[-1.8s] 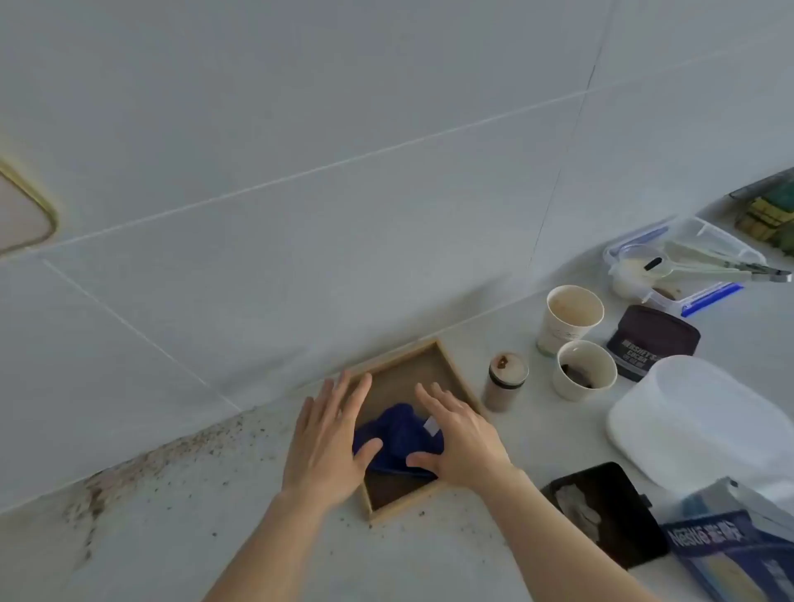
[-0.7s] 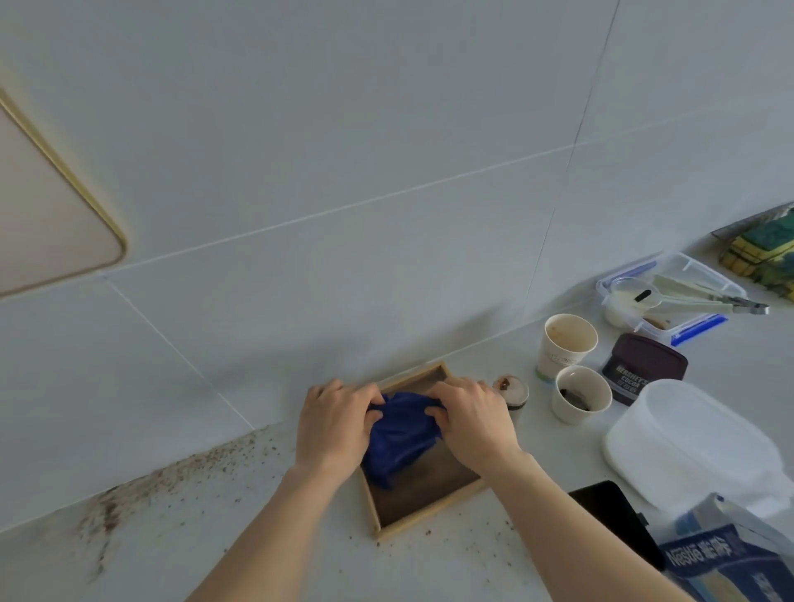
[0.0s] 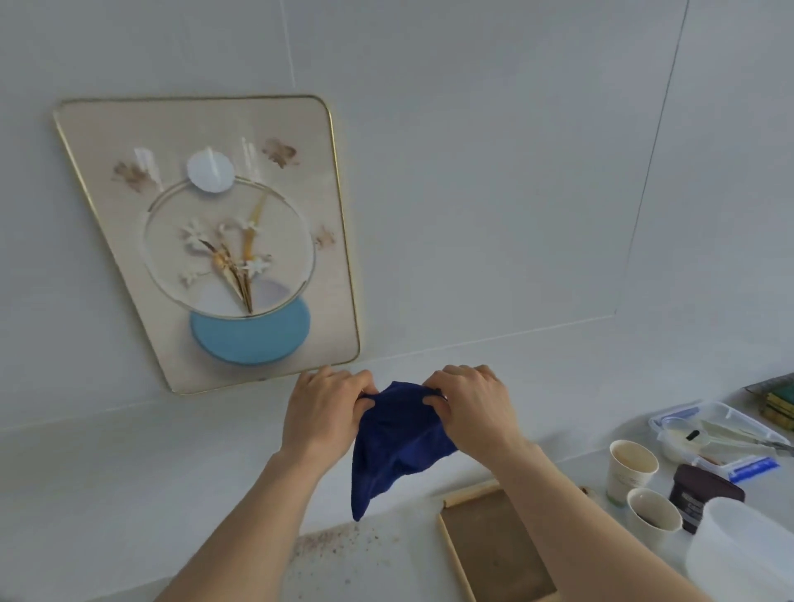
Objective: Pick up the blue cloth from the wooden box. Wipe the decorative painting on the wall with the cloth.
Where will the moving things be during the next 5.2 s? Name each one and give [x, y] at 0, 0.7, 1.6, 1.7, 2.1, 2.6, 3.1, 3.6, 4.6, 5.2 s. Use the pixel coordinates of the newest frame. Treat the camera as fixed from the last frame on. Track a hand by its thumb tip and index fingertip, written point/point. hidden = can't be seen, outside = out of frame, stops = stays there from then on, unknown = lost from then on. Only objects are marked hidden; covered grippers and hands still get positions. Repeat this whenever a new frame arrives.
blue cloth: [397, 437] [269, 385] [327, 304] [337, 266] [312, 211] [291, 222] [308, 240] [345, 351] [259, 150] [271, 155]
left hand: [370, 392]/[374, 393] [260, 336]/[269, 282] [287, 302]/[284, 269] [267, 285]/[257, 251] [261, 244]/[240, 200] [269, 250]/[240, 204] [267, 249]/[240, 205] [263, 249]/[240, 204] [263, 253]/[242, 208] [259, 254]/[238, 209]
right hand: [432, 385]/[423, 387] [319, 320]/[306, 317] [334, 265]/[337, 261] [343, 242]/[341, 231] [322, 225]/[325, 181] [296, 230]/[311, 197] [318, 249]/[315, 230] [375, 381]/[343, 355] [252, 146]/[263, 119] [292, 166]/[270, 151]

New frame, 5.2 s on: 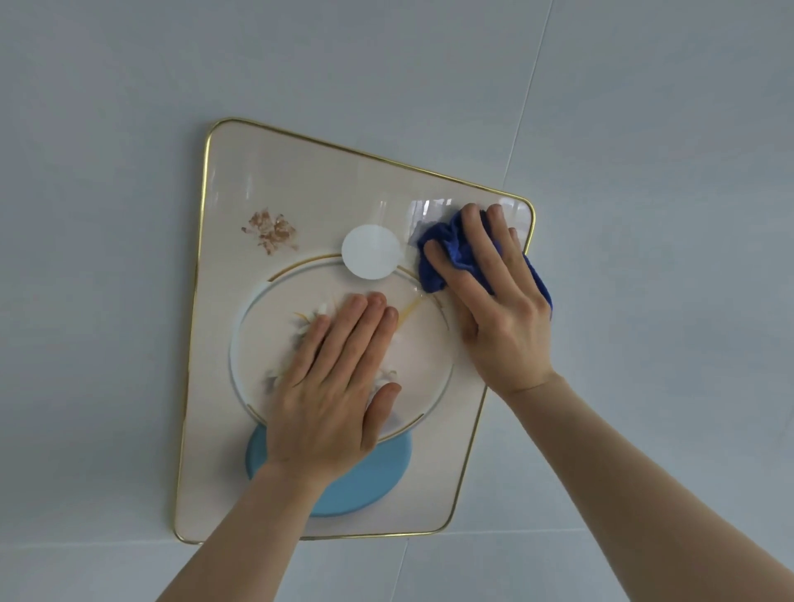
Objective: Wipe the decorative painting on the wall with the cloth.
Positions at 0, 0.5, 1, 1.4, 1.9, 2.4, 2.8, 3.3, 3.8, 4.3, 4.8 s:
blue cloth: [462, 253] [471, 281] [497, 539] [437, 295] [312, 206] [273, 203] [264, 215] [280, 273] [308, 380] [334, 436] outside
left hand: [387, 369]/[380, 303] [388, 367]/[379, 304] [400, 376]/[388, 304] [234, 293]/[194, 215] [214, 285]/[182, 212] [200, 288]/[181, 217] [201, 287]/[179, 216] [208, 289]/[189, 213] [213, 288]/[194, 215] [213, 287]/[194, 216] [177, 289]/[185, 224]
right hand: [462, 268]/[445, 244] [473, 301]/[460, 267] [501, 538]/[480, 547] [437, 262]/[443, 213] [308, 202]/[322, 158] [303, 203]/[293, 142] [226, 219]/[232, 176] [259, 289]/[238, 250] [297, 388]/[269, 371] [304, 449]/[294, 451] outside

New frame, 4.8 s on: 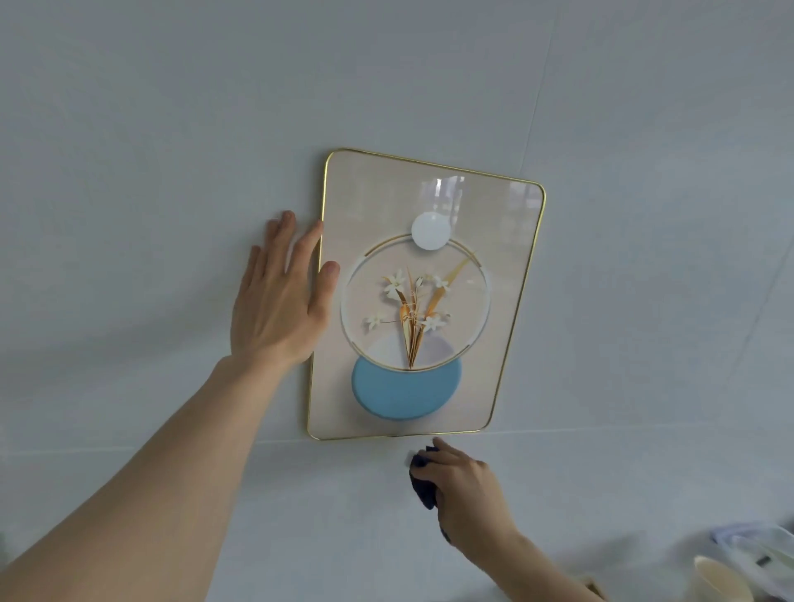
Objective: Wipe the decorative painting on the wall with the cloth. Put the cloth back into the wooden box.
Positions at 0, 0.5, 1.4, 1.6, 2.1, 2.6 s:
blue cloth: [426, 484] [466, 554] [535, 544] [586, 530] [645, 556] outside
left hand: [326, 264]/[313, 222] [449, 508]/[453, 458] [458, 440]/[458, 433] [489, 463]/[490, 458] [571, 507]/[568, 501] [584, 595]/[579, 582]
right hand: [456, 505]/[433, 506] [470, 511]/[444, 481] [562, 540]/[569, 537] [612, 518]/[623, 515] [676, 534]/[658, 529] outside

